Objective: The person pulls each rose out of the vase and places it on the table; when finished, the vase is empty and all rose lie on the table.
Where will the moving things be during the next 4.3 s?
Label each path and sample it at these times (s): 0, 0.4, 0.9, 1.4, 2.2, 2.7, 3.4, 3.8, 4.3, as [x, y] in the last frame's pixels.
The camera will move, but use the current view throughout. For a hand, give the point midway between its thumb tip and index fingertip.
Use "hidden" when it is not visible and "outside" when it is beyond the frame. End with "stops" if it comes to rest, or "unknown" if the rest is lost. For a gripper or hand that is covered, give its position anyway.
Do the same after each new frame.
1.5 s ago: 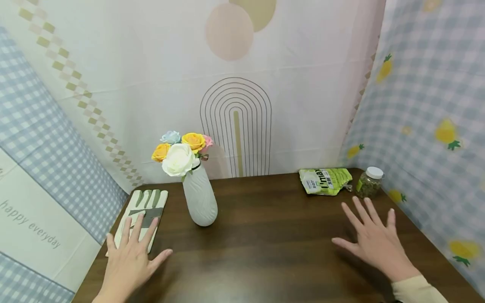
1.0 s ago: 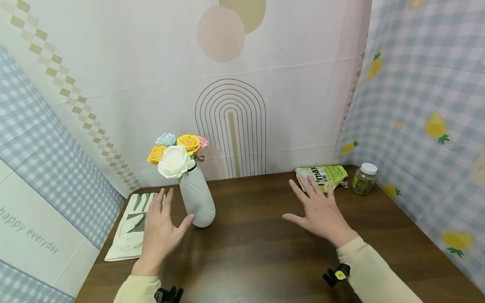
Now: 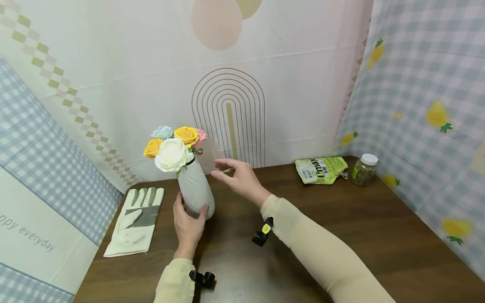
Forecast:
pink rose: [201, 135] [201, 135] [201, 134] [198, 146] [204, 139] [212, 134] [245, 125] [267, 119] [330, 128]
right hand: [215, 168] [201, 159] [193, 162] [195, 159] [197, 153] [201, 148] [227, 134] [245, 128] [306, 138]

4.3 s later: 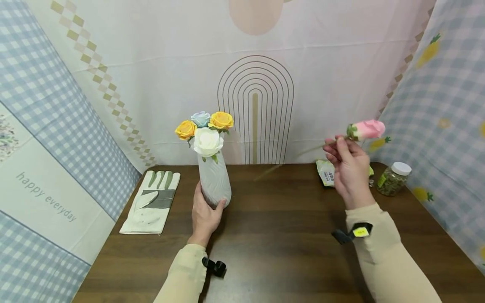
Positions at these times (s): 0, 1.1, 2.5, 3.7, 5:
pink rose: [367, 130] [342, 162] [362, 191] [358, 190] hidden
right hand: [337, 138] [345, 179] [361, 208] [361, 209] [322, 176]

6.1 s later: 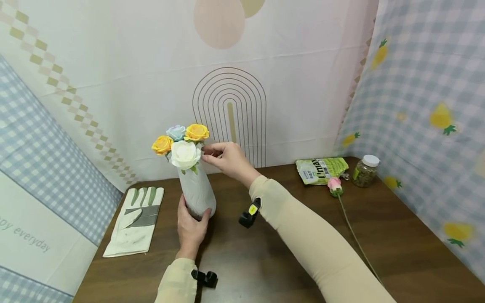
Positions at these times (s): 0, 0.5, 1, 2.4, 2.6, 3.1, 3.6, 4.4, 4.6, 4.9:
yellow rose: [197, 133] [195, 136] [199, 134] [208, 133] [215, 124] [241, 117] [279, 123] [320, 152] [318, 150] [295, 160]
right hand: [204, 155] [198, 157] [197, 151] [201, 158] [202, 150] [216, 138] [247, 135] [294, 170] [302, 178] [311, 183]

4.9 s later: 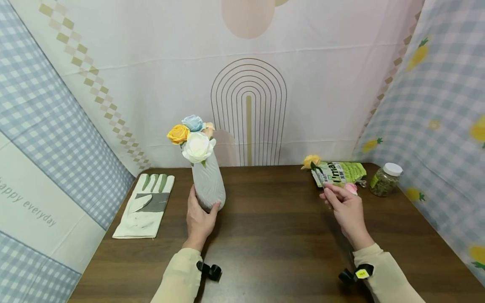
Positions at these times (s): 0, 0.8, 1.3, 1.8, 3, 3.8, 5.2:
yellow rose: [311, 162] [331, 182] [337, 185] [338, 189] stops
white rose: [199, 147] [199, 147] [199, 147] [199, 147] [199, 147] [199, 147] [196, 138]
right hand: [327, 187] [335, 206] [342, 209] [342, 213] [345, 207] [240, 169] [199, 152]

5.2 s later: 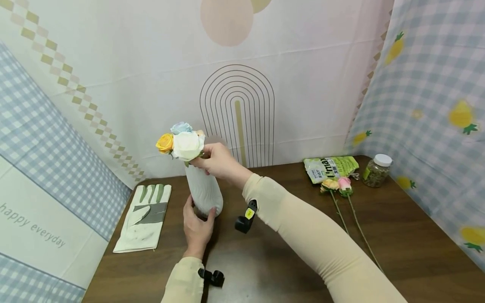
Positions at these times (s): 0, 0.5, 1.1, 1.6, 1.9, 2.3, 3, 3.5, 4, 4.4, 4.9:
white rose: [188, 146] [199, 122] [217, 123] [221, 125] [224, 129] [235, 126] [263, 121] [316, 127] [335, 164] [325, 154] [299, 160]
right hand: [191, 160] [199, 136] [205, 142] [206, 148] [207, 152] [211, 146] [229, 134] [278, 134] [302, 169] [308, 174] [308, 180]

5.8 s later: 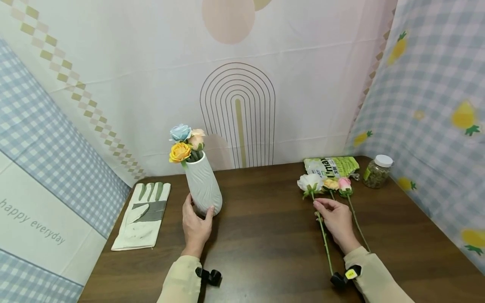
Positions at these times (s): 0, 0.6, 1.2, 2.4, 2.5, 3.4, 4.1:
right hand: [316, 200] [317, 204] [317, 204] [305, 191] [299, 186] [211, 158] [197, 152]

